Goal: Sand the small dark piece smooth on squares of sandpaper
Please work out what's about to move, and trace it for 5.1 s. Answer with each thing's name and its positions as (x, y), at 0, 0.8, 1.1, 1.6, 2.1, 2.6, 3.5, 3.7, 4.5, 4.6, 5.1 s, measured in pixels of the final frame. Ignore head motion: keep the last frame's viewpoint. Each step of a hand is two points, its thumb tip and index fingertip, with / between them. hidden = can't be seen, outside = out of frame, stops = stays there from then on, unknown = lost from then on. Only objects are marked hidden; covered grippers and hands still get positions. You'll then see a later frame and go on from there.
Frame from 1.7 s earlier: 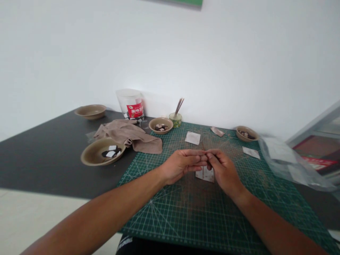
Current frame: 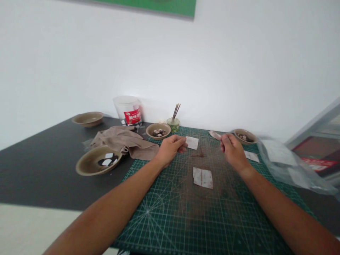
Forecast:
small dark piece: hidden hidden hidden (206, 152) (205, 158) (205, 158) stops
left hand: (187, 139)/(185, 143) (186, 142)/(188, 138) (186, 143)/(188, 138) (199, 149)/(203, 150) (205, 161)/(206, 162) (206, 162)/(206, 163) (206, 168)/(206, 166) (206, 166)/(206, 166) (206, 162)/(201, 165) (205, 162)/(203, 165) (204, 161)/(205, 166)
right hand: (224, 136)/(221, 143) (228, 141)/(225, 145) (229, 140)/(224, 147) (211, 153)/(206, 147) (207, 163)/(205, 157) (208, 163)/(206, 158) (206, 164)/(205, 161) stops

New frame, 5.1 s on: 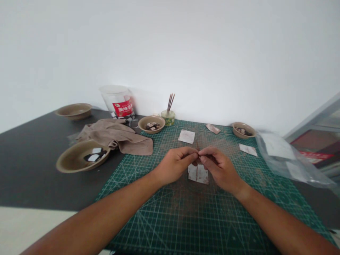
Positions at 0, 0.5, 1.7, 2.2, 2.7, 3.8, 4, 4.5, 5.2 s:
left hand: (198, 156)/(200, 162) (195, 170)/(207, 151) (190, 180)/(208, 172) (198, 163)/(205, 160) (198, 166)/(203, 168) (199, 158)/(198, 161) (199, 158)/(199, 157) (199, 160)/(201, 152) (199, 164)/(202, 148)

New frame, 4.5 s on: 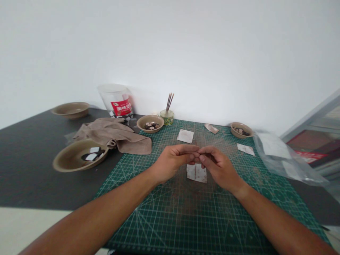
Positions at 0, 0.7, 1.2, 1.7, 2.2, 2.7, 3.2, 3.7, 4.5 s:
left hand: (197, 159)/(200, 151) (198, 163)/(200, 147) (198, 159)/(193, 161) (196, 161)/(188, 164) (200, 162)/(190, 167) (198, 154)/(199, 155) (197, 160)/(201, 151) (195, 155)/(198, 149) (199, 153)/(199, 159)
right hand: (200, 158)/(198, 155) (201, 159)/(198, 152) (197, 165)/(194, 156) (196, 166)/(195, 161) (198, 160)/(197, 166) (202, 155)/(199, 156) (203, 155)/(201, 154) (201, 159)/(199, 153) (197, 164)/(199, 152)

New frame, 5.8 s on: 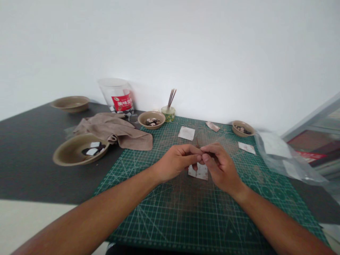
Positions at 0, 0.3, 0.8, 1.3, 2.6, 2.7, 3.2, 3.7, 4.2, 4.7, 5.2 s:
left hand: (205, 159)/(202, 162) (204, 158)/(198, 159) (204, 157)/(199, 154) (201, 158)/(200, 153) (200, 158)/(202, 145) (198, 157)/(203, 143) (200, 158)/(205, 156) (195, 149)/(199, 147) (200, 156)/(208, 141) (194, 147)/(195, 153) (197, 153)/(203, 150)
right hand: (204, 157)/(201, 152) (205, 155)/(204, 158) (203, 156)/(201, 157) (202, 158)/(203, 158) (205, 151)/(205, 150) (206, 149)/(204, 148) (224, 135)/(205, 140) (232, 133)/(206, 134) (219, 137)/(197, 140) (218, 146)/(200, 141) (206, 152)/(200, 144)

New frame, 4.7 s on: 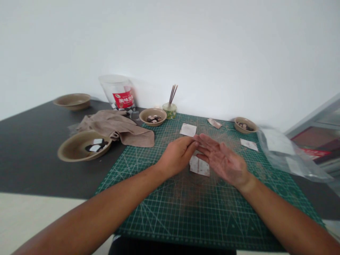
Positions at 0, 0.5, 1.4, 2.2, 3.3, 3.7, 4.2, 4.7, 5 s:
left hand: (196, 143)/(196, 149) (199, 149)/(205, 146) (204, 145)/(197, 156) (203, 151)/(197, 152) (205, 152)/(198, 161) (200, 147)/(204, 143) (195, 156)/(205, 139) (185, 157)/(201, 130) (181, 153)/(199, 131)
right hand: (220, 141)/(201, 137) (208, 148)/(202, 140) (208, 147)/(204, 151) (205, 150)/(202, 146) (207, 152)/(201, 150) (208, 147)/(203, 140) (203, 151)/(205, 135) (206, 153)/(204, 139) (198, 159)/(198, 151)

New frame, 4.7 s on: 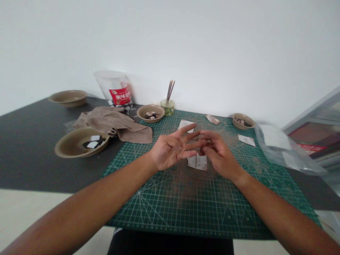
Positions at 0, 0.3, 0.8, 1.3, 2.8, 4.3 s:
left hand: (182, 152)/(198, 126) (178, 148)/(196, 127) (177, 147)/(196, 128) (176, 147)/(197, 127) (174, 120)/(195, 125) (177, 120)/(197, 121)
right hand: (203, 148)/(201, 134) (195, 154)/(195, 146) (199, 154)/(193, 149) (205, 144)/(197, 147) (184, 176)/(174, 167) (186, 163)/(172, 163)

